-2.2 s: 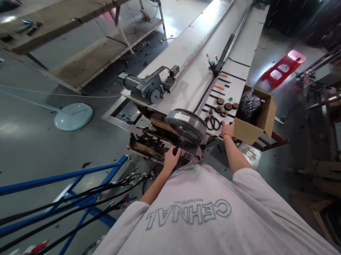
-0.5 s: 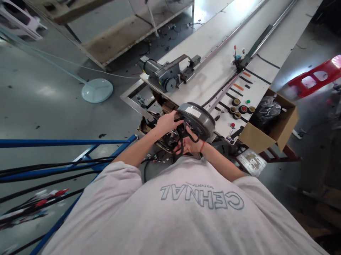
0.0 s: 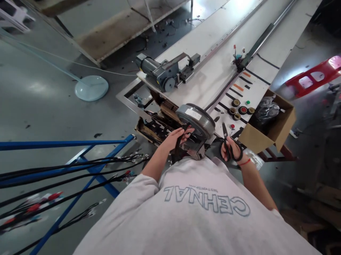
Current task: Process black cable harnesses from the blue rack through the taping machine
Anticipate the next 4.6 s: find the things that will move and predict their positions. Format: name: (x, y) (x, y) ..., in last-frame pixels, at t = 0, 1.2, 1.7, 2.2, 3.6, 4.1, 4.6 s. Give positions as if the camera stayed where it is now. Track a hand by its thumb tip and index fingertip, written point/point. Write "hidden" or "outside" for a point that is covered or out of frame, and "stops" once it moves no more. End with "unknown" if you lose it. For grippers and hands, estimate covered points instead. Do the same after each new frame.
black-handled scissors: (228, 144) (222, 130) stops
left hand: (184, 130)/(188, 130) (186, 135)/(187, 146) (179, 148)/(179, 154) (181, 131)/(181, 140) (180, 155)/(179, 159) (174, 159)/(174, 163) (184, 144)/(184, 148)
right hand: (226, 137)/(225, 151) (241, 104)/(246, 105) (240, 106)/(246, 105) (203, 134)/(200, 128) unknown

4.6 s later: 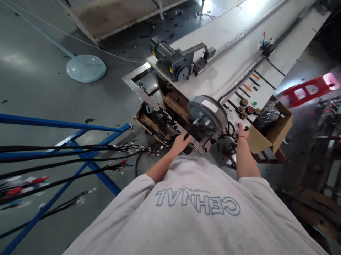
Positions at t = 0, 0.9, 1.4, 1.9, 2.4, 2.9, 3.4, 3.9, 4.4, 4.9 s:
black cable harness: (226, 95) (230, 93) (231, 93) (232, 92) (234, 90) (235, 90) (236, 90) (236, 92) (237, 96) (237, 96)
left hand: (191, 137)/(189, 141) (190, 138)/(189, 142) (189, 138)/(187, 140) (175, 147)/(173, 150) (176, 142)/(177, 143) (187, 138)/(186, 139) (188, 139)/(187, 143) (188, 140)/(187, 144) unknown

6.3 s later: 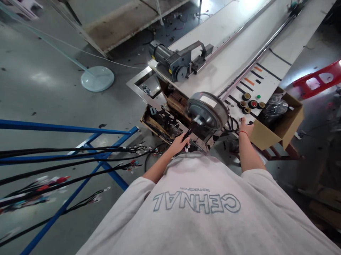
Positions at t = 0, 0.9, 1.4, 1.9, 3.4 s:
black cable harness: (230, 85) (232, 85) (236, 80) (234, 83) (227, 83)
left hand: (191, 137)/(190, 141) (193, 129)/(194, 135) (198, 129)/(196, 136) (201, 119)/(199, 125) (190, 113)/(184, 118)
right hand: (243, 118)/(248, 124) (243, 118)/(248, 124) (224, 90)/(223, 92) unknown

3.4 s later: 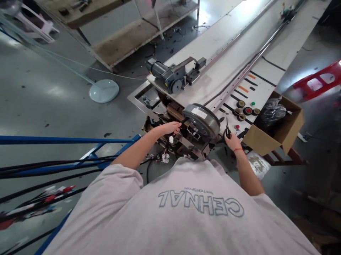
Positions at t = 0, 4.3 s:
right hand: (226, 134)/(229, 135) outside

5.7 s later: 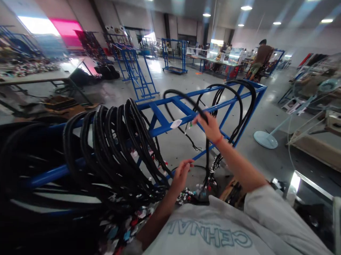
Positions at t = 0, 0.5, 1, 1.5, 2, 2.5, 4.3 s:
black cable harness: (197, 108) (225, 145) (269, 238) outside (252, 229) outside outside
left hand: (190, 163)/(192, 161) (248, 175)/(244, 183) unknown

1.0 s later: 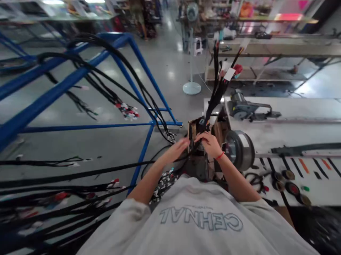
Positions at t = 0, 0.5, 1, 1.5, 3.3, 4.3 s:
black cable harness: (186, 154) (223, 157) (182, 158) (224, 145) (223, 154) (221, 149)
right hand: (203, 141)/(196, 142) (273, 142)/(257, 142) (219, 145)/(211, 146) (223, 152)/(226, 151) unknown

